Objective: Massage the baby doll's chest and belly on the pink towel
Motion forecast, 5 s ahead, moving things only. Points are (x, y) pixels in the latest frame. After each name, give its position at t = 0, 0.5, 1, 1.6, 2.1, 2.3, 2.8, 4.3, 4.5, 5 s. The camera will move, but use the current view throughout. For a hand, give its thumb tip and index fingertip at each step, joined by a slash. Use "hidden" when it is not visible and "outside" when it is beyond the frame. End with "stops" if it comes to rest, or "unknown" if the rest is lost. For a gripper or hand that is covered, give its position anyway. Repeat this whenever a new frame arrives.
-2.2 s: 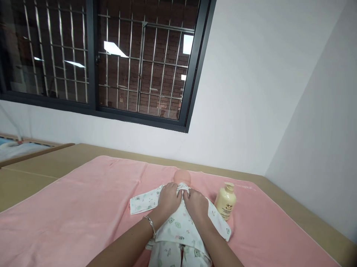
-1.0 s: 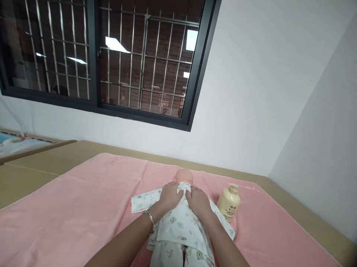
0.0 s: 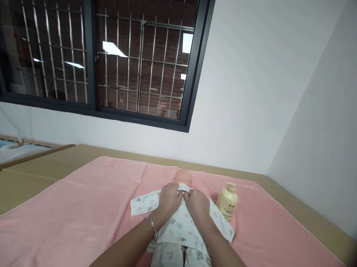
right hand: (188, 191)/(190, 196) (189, 191)/(184, 189) (189, 190)/(190, 194) (189, 190)/(189, 191) (188, 190)/(186, 187) (188, 190)/(189, 194) (189, 190)/(188, 194) (189, 189)/(188, 192) stops

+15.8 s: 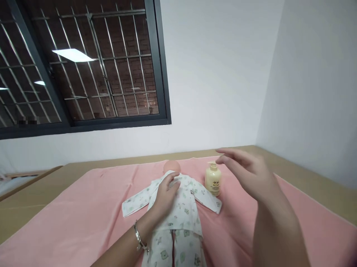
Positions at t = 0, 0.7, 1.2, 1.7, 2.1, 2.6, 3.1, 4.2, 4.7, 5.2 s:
cream lotion pump bottle: (213, 180) (212, 183) (212, 184) (208, 189) (210, 183) (208, 180) (208, 179) (205, 180) stops
left hand: (178, 180)/(179, 173) (190, 161)/(204, 163) (179, 172)/(194, 174) (158, 196)/(177, 192) (153, 200)/(168, 197) (168, 193)/(181, 193) (171, 191)/(183, 189) (156, 166)/(168, 162) (165, 176)/(177, 165) (141, 187)/(162, 165)
right hand: (222, 155)/(216, 150) (212, 167)/(208, 166) (213, 168)/(207, 162) (211, 177)/(208, 161) (213, 168)/(208, 161) (214, 168)/(207, 160) (215, 166)/(209, 161) (166, 166)/(169, 152) (150, 184)/(150, 158) (100, 261)/(110, 193)

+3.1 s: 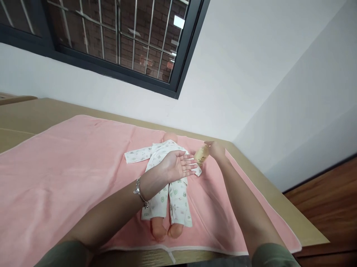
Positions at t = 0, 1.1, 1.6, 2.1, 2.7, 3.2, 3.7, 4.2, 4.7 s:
baby doll in white patterned pajamas: (167, 177) (167, 177) (167, 177) (167, 177) (167, 177) (167, 177) (167, 169) stops
left hand: (186, 154)/(193, 155) (173, 134)/(183, 134) (189, 142)/(195, 138) (181, 144)/(189, 134) (164, 128)/(179, 118) (184, 138)/(193, 135) (168, 140)/(170, 140) (168, 144)/(169, 143) (168, 145)/(170, 144)
right hand: (210, 148)/(205, 143) (185, 136)/(187, 126) (185, 145)/(184, 126) (170, 175)/(181, 141) (147, 191)/(166, 150) (177, 148)/(179, 130) (169, 151)/(168, 143) (173, 148)/(173, 143) (172, 149)/(173, 143)

